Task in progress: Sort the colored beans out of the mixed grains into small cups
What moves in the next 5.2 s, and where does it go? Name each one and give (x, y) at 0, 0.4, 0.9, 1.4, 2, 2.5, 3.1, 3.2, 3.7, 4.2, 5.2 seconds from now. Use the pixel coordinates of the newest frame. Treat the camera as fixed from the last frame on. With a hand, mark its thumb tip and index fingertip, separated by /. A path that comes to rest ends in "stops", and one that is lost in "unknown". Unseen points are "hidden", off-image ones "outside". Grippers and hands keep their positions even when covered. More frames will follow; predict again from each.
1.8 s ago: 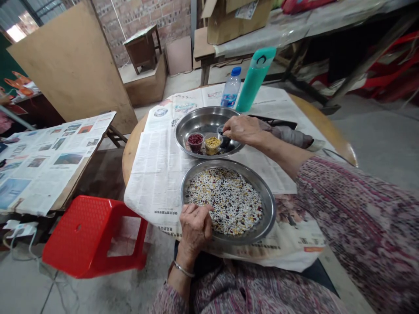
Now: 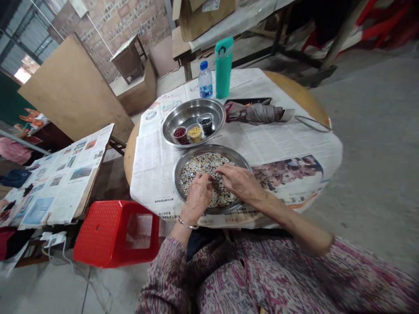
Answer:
left hand: (205, 184)/(213, 180) (224, 189)/(229, 181) (209, 170)/(203, 158) (220, 181)/(226, 184) (235, 184)/(239, 172) (204, 195)/(207, 197) (222, 191)/(225, 187) (217, 182)/(219, 180) (238, 191)/(236, 183) (198, 187)/(198, 180) (197, 158)/(200, 160)
right hand: (223, 175)/(212, 174) (230, 177)/(218, 173) (232, 174)/(220, 171) (239, 172)/(228, 165) (243, 171)/(233, 162) (241, 171)/(232, 163) (239, 170)/(230, 164) (239, 171)/(230, 164) (240, 171)/(230, 164) (238, 171)/(230, 165) (232, 175)/(225, 174)

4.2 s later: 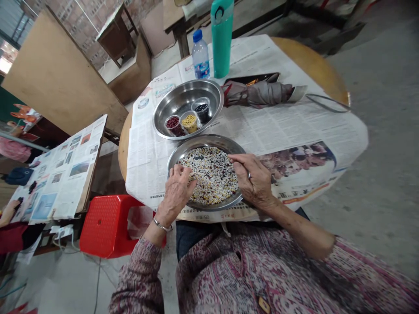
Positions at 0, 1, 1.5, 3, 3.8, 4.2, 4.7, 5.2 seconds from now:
left hand: (193, 181)/(192, 174) (191, 151)/(194, 153) (172, 124)/(179, 125) (204, 166)/(210, 165) (216, 196)/(222, 195) (208, 171)/(202, 157) (207, 179)/(213, 182) (221, 197)/(219, 197)
right hand: (235, 165)/(225, 158) (228, 169)/(221, 168) stops

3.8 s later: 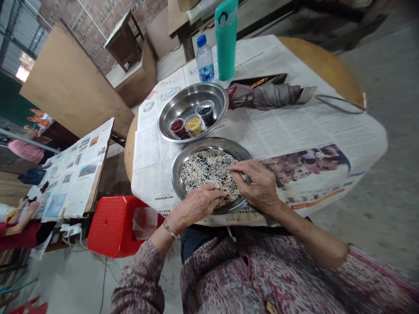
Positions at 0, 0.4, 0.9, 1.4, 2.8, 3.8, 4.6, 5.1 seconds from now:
left hand: (221, 199)/(227, 198) (212, 174)/(206, 159) (211, 182)/(218, 185) (225, 200)/(223, 200) (191, 120)/(194, 124) (220, 172)/(226, 172) (218, 168)/(209, 152) (219, 185)/(221, 186)

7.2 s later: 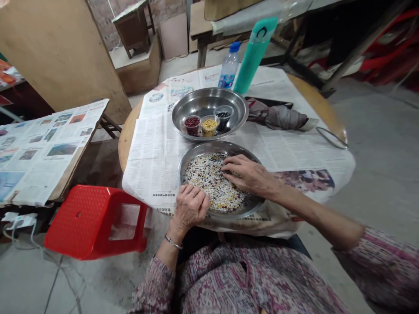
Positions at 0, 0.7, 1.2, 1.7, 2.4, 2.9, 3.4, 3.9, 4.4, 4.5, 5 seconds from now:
right hand: (224, 174)/(219, 174) (227, 108)/(228, 110) (216, 110)/(229, 114) (214, 183)/(217, 188) (199, 189)/(196, 184) (216, 178)/(214, 172) (209, 186)/(206, 187) (204, 185)/(200, 183) (228, 178)/(220, 180) (231, 175)/(221, 176) (244, 194)/(235, 197)

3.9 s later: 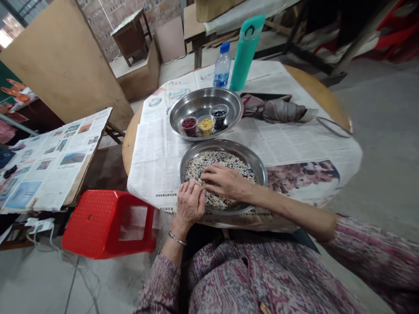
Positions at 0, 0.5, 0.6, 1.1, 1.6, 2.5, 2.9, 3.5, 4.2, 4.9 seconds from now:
left hand: (203, 190)/(205, 195) (202, 190)/(204, 197) (202, 190)/(203, 196) (204, 193)/(203, 198) (206, 196)/(205, 201) (186, 128)/(190, 126) (186, 128)/(192, 130) (193, 124)/(197, 125) (220, 169)/(217, 160) (207, 185)/(202, 173)
right hand: (204, 184)/(201, 182) (229, 176)/(220, 178) (230, 173)/(222, 174) (243, 190)/(236, 194) (246, 197)/(233, 188) (246, 197)/(235, 188) (246, 197)/(236, 188) (246, 194)/(235, 188) (245, 194)/(234, 185) (245, 193)/(237, 181)

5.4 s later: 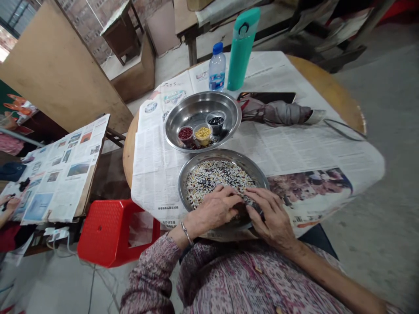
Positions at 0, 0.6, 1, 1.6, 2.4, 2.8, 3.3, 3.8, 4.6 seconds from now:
left hand: (237, 209)/(242, 205) (204, 190)/(205, 192) (226, 199)/(231, 197) (229, 179)/(235, 172) (217, 188)/(222, 182) (234, 184)/(239, 181) (214, 207)/(216, 209) (247, 197)/(252, 178) (208, 202)/(211, 204)
right hand: (248, 207)/(243, 191) (247, 206)/(243, 192) (247, 206)/(243, 192) (248, 206)/(244, 191) (248, 206)/(245, 189) (248, 206)/(243, 190) (248, 206)/(243, 191) (250, 206)/(248, 189) (249, 207)/(240, 202)

